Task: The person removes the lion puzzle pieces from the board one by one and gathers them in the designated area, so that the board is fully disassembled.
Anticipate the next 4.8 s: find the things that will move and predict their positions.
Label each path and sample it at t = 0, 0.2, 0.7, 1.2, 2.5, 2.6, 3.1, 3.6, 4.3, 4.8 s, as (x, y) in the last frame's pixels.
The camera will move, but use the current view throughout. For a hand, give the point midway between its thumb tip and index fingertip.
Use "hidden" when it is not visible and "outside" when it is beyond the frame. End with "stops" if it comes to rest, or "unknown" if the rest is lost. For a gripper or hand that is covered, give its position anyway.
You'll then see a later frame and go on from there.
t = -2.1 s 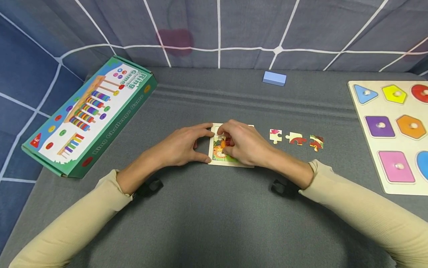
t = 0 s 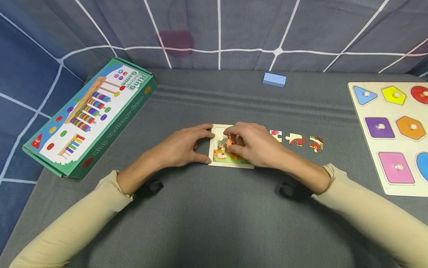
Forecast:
green and orange jigsaw edge piece with cub's ear: (225, 142) (233, 144) (258, 146) (271, 149) (277, 156) (277, 156) (277, 156) hidden hidden hidden
right hand: (225, 143) (234, 144) (256, 148) (272, 150) (277, 156) (277, 156) (277, 157) (260, 151) (228, 143) (228, 146)

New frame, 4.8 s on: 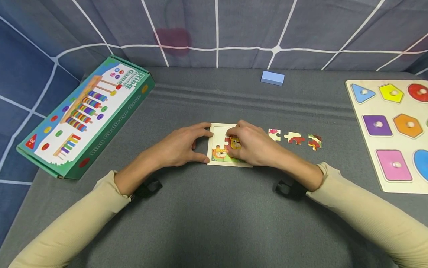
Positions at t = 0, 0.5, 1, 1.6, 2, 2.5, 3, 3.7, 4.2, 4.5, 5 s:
center jigsaw piece with lion's face and red mane: (231, 142) (232, 142) (231, 141) (231, 142) (231, 142) (231, 141) (240, 147) (265, 151) (289, 156) (293, 157) (295, 156)
right hand: (226, 145) (226, 146) (224, 147) (226, 146) (227, 146) (227, 143) (237, 146) (262, 151) (287, 159) (289, 159) (291, 159)

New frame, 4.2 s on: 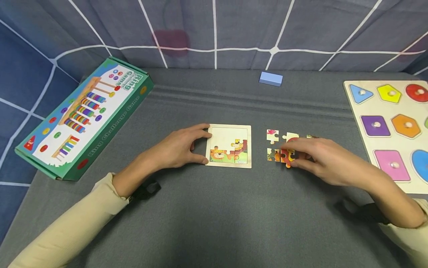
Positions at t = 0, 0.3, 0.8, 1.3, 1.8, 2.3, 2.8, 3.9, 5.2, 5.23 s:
right hand: (285, 159) (288, 160) (289, 160) (288, 160) (289, 160) (262, 153) (236, 152) (235, 153) (240, 145) (240, 145)

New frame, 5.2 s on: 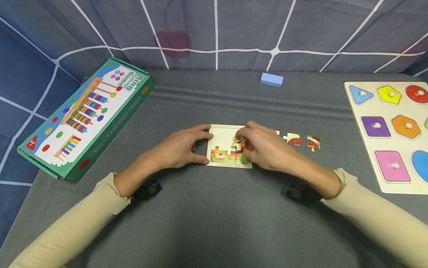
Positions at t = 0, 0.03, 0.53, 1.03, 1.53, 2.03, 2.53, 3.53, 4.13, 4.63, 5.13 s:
jigsaw edge piece with lion's cheek and tree trunk: (240, 144) (240, 144) (246, 147) (260, 147) (287, 151) (309, 158) (314, 161) hidden (314, 160) stops
right hand: (241, 145) (241, 145) (245, 148) (259, 148) (286, 152) (307, 161) (312, 164) (295, 160) (240, 155) (216, 158) (216, 159)

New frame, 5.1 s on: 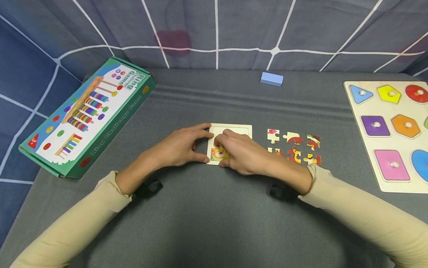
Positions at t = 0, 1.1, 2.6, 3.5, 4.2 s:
corner jigsaw piece with orange lion cub face: (218, 153) (218, 152) (266, 162) (276, 177) (276, 177)
right hand: (216, 158) (216, 154) (264, 165) (273, 179) (274, 181)

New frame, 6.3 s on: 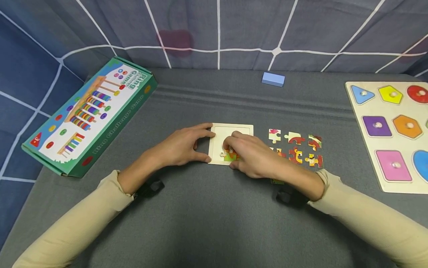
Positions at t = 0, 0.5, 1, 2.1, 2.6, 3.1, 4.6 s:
jigsaw edge piece with lion's body and grass: (230, 156) (230, 155) (231, 154) (259, 158) (275, 165) (295, 174) (297, 178)
right hand: (227, 160) (227, 160) (228, 158) (254, 162) (270, 167) (289, 178) (292, 180)

